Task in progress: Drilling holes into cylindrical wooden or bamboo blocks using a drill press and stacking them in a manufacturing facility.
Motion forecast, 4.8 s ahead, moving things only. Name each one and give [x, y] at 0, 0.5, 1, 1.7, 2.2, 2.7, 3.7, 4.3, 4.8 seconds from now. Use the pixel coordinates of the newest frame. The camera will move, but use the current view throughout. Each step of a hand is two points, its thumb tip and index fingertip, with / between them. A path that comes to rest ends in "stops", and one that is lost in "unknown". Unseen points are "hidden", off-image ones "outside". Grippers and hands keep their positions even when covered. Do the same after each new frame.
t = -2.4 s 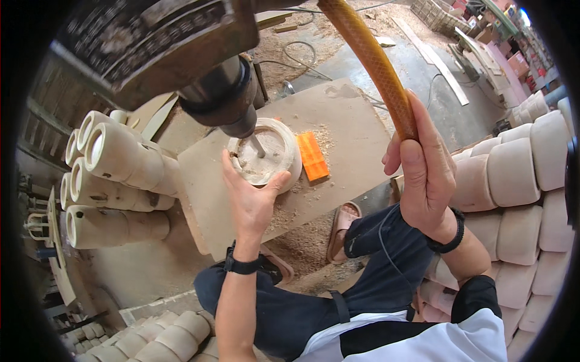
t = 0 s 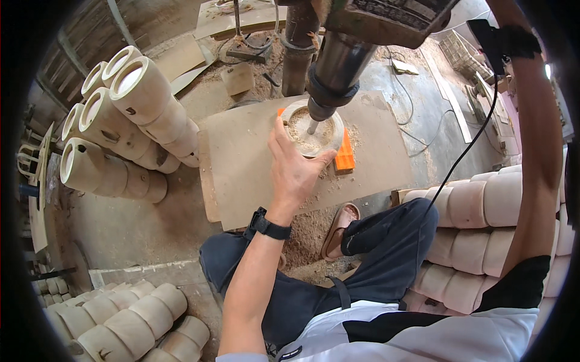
cylindrical wooden block: [312, 131] [311, 131] [310, 132] [318, 131] [304, 131] [330, 260] outside outside outside
left hand: [331, 153]/[277, 118] [329, 152]/[278, 114] [330, 155]/[275, 118] [336, 148]/[280, 114] [320, 165]/[273, 117] [309, 248]/[298, 244] outside outside [231, 349]/[231, 347]

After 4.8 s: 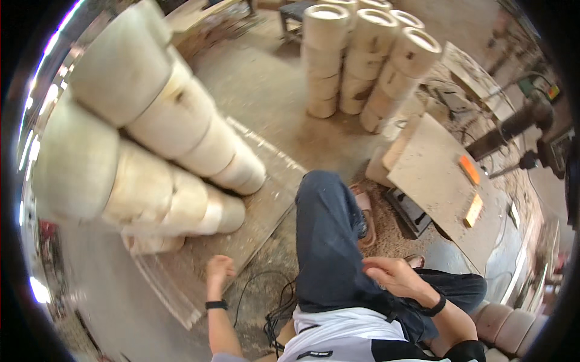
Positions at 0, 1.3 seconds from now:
cylindrical wooden block: [416, 52] [438, 124]
left hand: [224, 260]/[226, 259] [425, 133]/[432, 105]
right hand: [368, 272]/[364, 263] [434, 231]/[430, 219]

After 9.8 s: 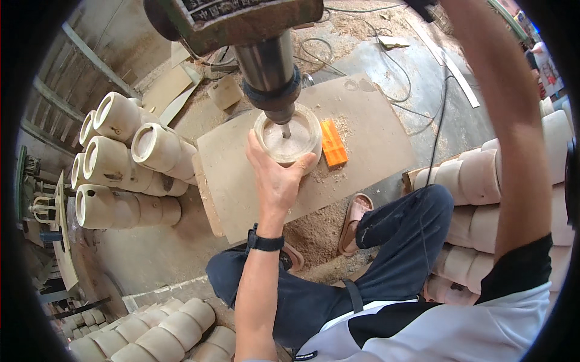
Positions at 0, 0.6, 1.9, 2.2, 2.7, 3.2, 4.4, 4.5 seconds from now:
cylindrical wooden block: [288, 135] [289, 135] outside outside outside outside hidden hidden
cylindrical wooden block with dark knot: [95, 205] [95, 205] [95, 205] [95, 205] [95, 205] [95, 205] [94, 209] [101, 219]

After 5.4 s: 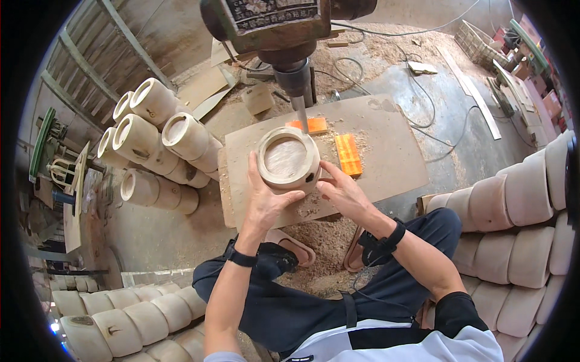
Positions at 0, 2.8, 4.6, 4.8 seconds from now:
cylindrical wooden block with dark knot: [288, 159] [308, 142] [306, 143] [314, 142]
left hand: [301, 191]/[258, 151] [324, 165]/[278, 127] [322, 164]/[277, 128] [329, 162]/[285, 125]

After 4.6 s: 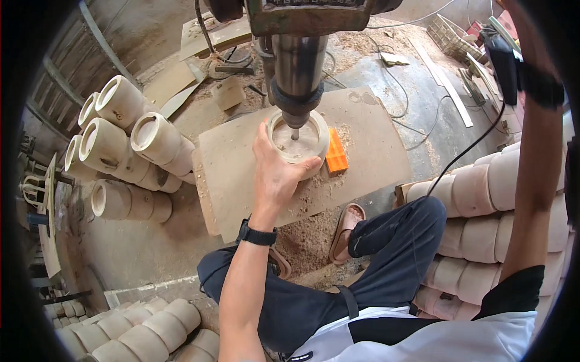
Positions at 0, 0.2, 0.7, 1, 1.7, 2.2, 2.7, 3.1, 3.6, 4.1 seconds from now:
cylindrical wooden block with dark knot: [298, 138] [308, 136] [306, 136] [302, 134] [302, 162] [234, 337] outside outside outside hidden
orange drill press feed handle: hidden hidden [387, 43] [498, 42] hidden hidden hidden hidden hidden hidden
left hand: [316, 160]/[265, 122] [324, 158]/[274, 119] [321, 162]/[267, 121] [322, 164]/[266, 121] [317, 196]/[271, 154] outside unknown

